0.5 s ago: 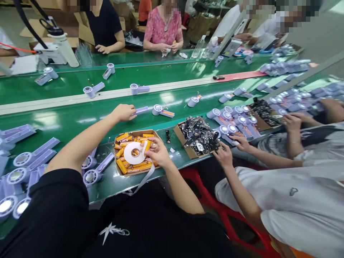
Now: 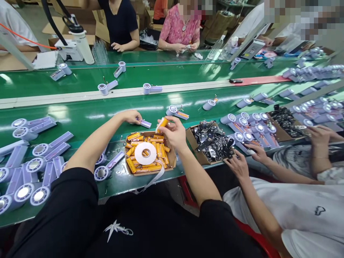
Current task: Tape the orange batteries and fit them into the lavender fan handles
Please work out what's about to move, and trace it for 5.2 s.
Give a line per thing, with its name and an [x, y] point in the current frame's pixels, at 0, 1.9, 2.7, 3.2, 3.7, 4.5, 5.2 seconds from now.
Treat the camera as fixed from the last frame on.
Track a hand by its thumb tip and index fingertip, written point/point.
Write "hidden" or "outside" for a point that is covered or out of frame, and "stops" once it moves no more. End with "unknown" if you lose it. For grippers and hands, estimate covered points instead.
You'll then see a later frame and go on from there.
white tape roll: [146, 153] [146, 153] [130, 146] [128, 151] [143, 162] [146, 157] [156, 162]
orange battery: [162, 125] [159, 122] [186, 124] stops
orange battery: hidden hidden hidden hidden [170, 166] [159, 168] [197, 135]
lavender handheld fan: [141, 122] [154, 118] [169, 124] stops
left hand: [139, 124]/[139, 124] [161, 123]/[155, 118] [126, 158]/[132, 150] [128, 163]/[129, 157] [146, 173]/[146, 169] [137, 165]/[144, 166] [152, 177]/[159, 168]
right hand: [157, 129]/[160, 119] [190, 114]/[192, 111] [156, 195]/[157, 195] [155, 154]/[155, 155] [165, 153]/[162, 152] [157, 162]/[155, 151] [194, 132]/[194, 127]

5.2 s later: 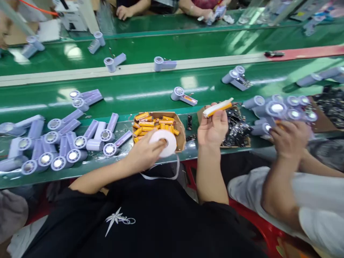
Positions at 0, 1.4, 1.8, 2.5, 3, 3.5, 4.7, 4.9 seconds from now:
white tape roll: [163, 143] [149, 130] [149, 130] [150, 130] [146, 126] [121, 119] [142, 133] [142, 134]
orange battery: [218, 109] [141, 97] [142, 99] [181, 84] stops
lavender handheld fan: [87, 102] [135, 102] [138, 101] [172, 88] stops
left hand: [159, 156]/[166, 149] [139, 99]/[139, 100] [143, 97]/[142, 99] [152, 133]/[155, 124] [141, 135]/[146, 131] [126, 133]/[124, 125] [139, 145]/[144, 139] [139, 145]/[145, 139]
right hand: [210, 112]/[210, 107] [147, 101]/[145, 94] [147, 104]/[145, 98] [164, 137]/[165, 135] [163, 149]/[164, 151] [152, 140]/[152, 134] unknown

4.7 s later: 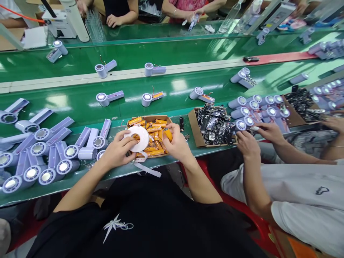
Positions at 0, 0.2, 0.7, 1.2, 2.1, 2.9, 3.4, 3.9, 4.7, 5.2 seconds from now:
white tape roll: [137, 138] [137, 139] [142, 145] [146, 140] [143, 139] [142, 138] [142, 138] [142, 138] [134, 136] [136, 143]
orange battery: hidden [166, 134] [155, 143] [160, 139] [174, 133] [152, 105] [142, 106] [142, 101] [153, 96] [153, 96]
lavender handheld fan: [109, 98] [109, 98] [109, 98] [109, 98] [109, 98] [131, 105] [135, 104] [136, 102] [147, 100] [147, 100]
left hand: [134, 151]/[138, 144] [134, 151]/[139, 144] [138, 152]/[141, 151] [141, 148]/[148, 146] [143, 139]/[142, 133] [134, 105]/[134, 105] [138, 102]/[138, 102] [137, 100]/[138, 98] [133, 149]/[132, 141] [134, 153]/[138, 149]

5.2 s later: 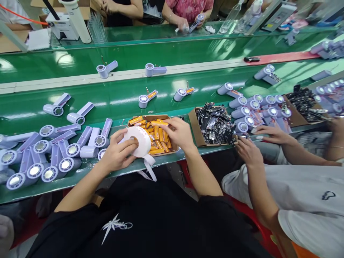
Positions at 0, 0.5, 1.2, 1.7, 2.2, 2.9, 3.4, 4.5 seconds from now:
white tape roll: [137, 141] [143, 138] [150, 142] [149, 148] [145, 136] stops
orange battery: [160, 124] [160, 141] [168, 146] [169, 138] [157, 143] [161, 144] [163, 144] [179, 147]
lavender handheld fan: [80, 115] [80, 115] [80, 115] [80, 115] [80, 115] [80, 115] [108, 108] [106, 110]
left hand: [135, 151]/[139, 147] [142, 149]/[148, 142] [143, 148]/[154, 145] [158, 165]/[160, 155] [148, 146]/[150, 137] [157, 154]/[160, 155] [122, 117]/[118, 117] [105, 113]/[106, 109]
right hand: [160, 126]/[160, 124] [157, 148]/[159, 144] [165, 155]/[161, 142] [171, 137]/[170, 131] [157, 149]/[152, 141] [155, 151]/[146, 146] [161, 149]/[158, 141] [177, 148]/[179, 138]

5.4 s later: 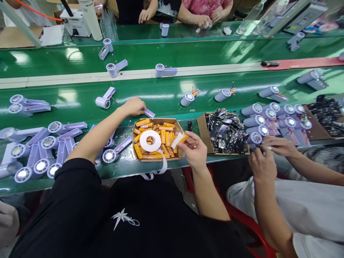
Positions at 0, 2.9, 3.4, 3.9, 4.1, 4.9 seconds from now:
white tape roll: [150, 140] [150, 140] [149, 141] [144, 136] [139, 135] [137, 142]
orange battery: [180, 140] [168, 111] [185, 113] stops
lavender handheld fan: [144, 111] [163, 108] [180, 109] stops
left hand: [142, 113]/[144, 114] [164, 99]/[161, 97] [150, 152]/[149, 143] [141, 149]/[149, 145] [137, 150]/[142, 143] [135, 154]/[140, 150]

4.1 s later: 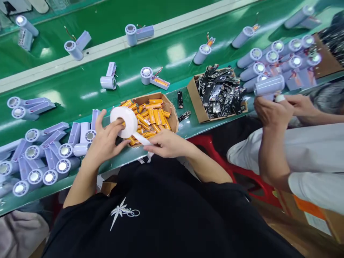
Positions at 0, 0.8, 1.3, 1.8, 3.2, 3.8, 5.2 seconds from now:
white tape roll: [124, 122] [126, 130] [134, 133] [136, 129] [141, 130] stops
orange battery: hidden [147, 111] [151, 121] [149, 129] [195, 125] [173, 120] hidden
lavender handheld fan: [109, 78] [109, 78] [109, 78] [109, 78] [123, 62] [133, 85] [139, 82]
left hand: [126, 138]/[128, 129] [125, 143]/[127, 138] [131, 144]/[138, 139] [126, 138]/[136, 138] [132, 81]/[128, 65] [130, 92]/[133, 89] [141, 79]/[142, 79]
right hand: [142, 151]/[152, 156] [142, 113]/[147, 116] [148, 123]/[149, 125] [147, 133]/[161, 134] [199, 126]/[200, 117] [174, 123]/[176, 109] [143, 86]/[143, 83]

